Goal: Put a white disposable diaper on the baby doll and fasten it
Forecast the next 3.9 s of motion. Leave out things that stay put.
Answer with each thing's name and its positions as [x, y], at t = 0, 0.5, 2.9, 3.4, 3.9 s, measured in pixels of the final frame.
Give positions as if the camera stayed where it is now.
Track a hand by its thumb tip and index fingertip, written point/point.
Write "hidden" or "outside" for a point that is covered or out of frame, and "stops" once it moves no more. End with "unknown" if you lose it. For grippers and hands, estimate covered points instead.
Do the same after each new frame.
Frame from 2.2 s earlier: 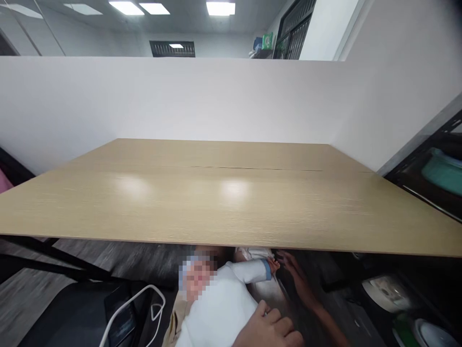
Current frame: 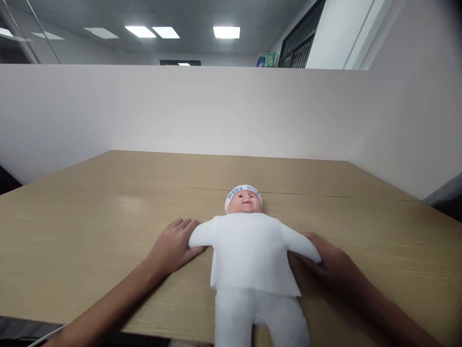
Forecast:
baby doll in white outfit: [253, 262] [246, 193] [244, 182] stops
white disposable diaper: hidden hidden hidden [263, 339] [256, 322]
left hand: [206, 242]/[202, 232] [215, 191]/[209, 182] unknown
right hand: [299, 252]/[296, 243] [279, 198]/[277, 190] unknown

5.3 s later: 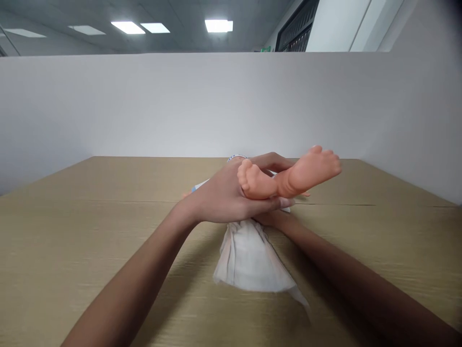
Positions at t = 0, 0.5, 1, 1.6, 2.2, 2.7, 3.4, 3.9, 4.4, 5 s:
baby doll in white outfit: [242, 185] [242, 188] [247, 198] [246, 196] [248, 210] stops
white disposable diaper: hidden hidden [253, 255] [253, 255] [250, 244] [247, 204] [250, 234] [250, 242] [249, 244] [241, 240]
left hand: [291, 205]/[303, 180] [289, 224]/[306, 200] [246, 278]/[262, 256] [213, 282]/[242, 267] [234, 265]/[234, 263] unknown

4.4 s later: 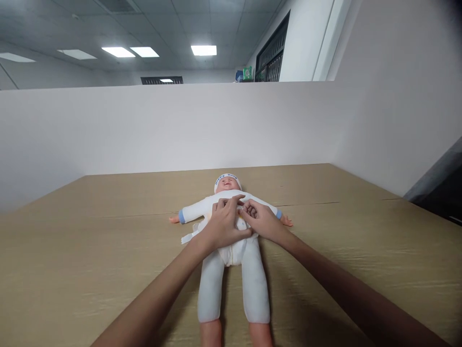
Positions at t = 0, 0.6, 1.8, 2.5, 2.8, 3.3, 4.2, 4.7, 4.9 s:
left hand: [253, 231]/[248, 199] [198, 238]/[192, 237] [217, 218]/[212, 214] [231, 277]/[225, 273] [235, 262]/[220, 267] [228, 259]/[224, 260] [229, 257]/[221, 257] [225, 250]/[228, 246] [224, 248]/[225, 248]
right hand: [240, 211]/[245, 216] [220, 222]/[222, 221] [220, 213]/[226, 220] [255, 268]/[256, 274] [242, 259]/[253, 270] [244, 273]/[239, 265] [246, 255]/[250, 259] [245, 256]/[249, 259] [245, 254]/[251, 255]

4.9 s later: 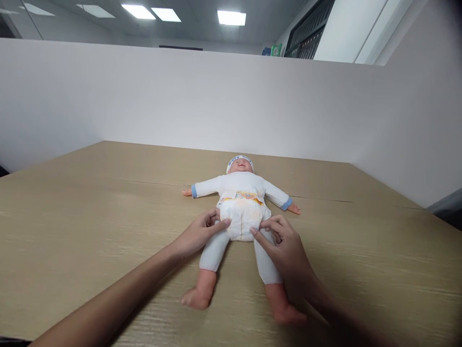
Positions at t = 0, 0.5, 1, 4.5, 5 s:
baby doll in white outfit: [241, 194] [241, 194] [241, 194] outside outside
white disposable diaper: [241, 217] [241, 216] [243, 213] outside outside
left hand: [234, 220]/[233, 221] [218, 208]/[218, 209] [225, 213]/[237, 194] outside outside
right hand: [252, 229]/[256, 231] [265, 220]/[270, 219] [265, 215]/[257, 197] unknown

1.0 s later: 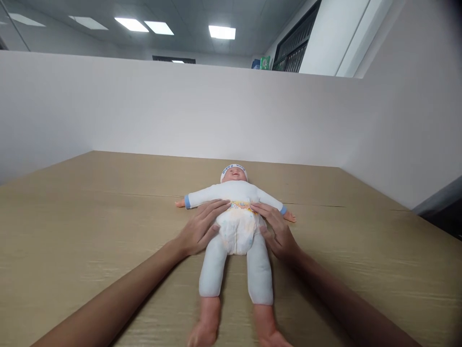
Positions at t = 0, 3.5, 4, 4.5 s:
baby doll in white outfit: [237, 202] outside outside outside
white disposable diaper: [238, 227] outside stops
left hand: [220, 227]/[232, 206] outside outside outside

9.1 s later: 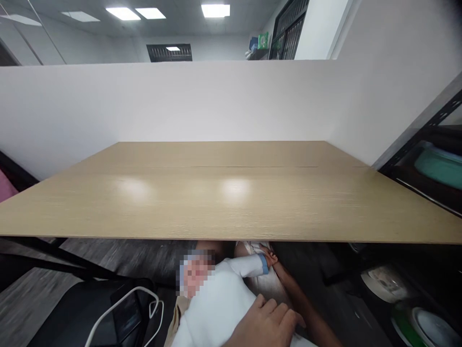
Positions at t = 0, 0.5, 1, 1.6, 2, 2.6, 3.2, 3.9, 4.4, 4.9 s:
baby doll in white outfit: [224, 310] [223, 309] [220, 310] [220, 308] [210, 312] [250, 299] [254, 253] [239, 185] [235, 164] [235, 160]
left hand: [295, 333]/[294, 324] [297, 335]/[292, 324] [297, 334]/[291, 326] [304, 346]/[296, 333] unknown

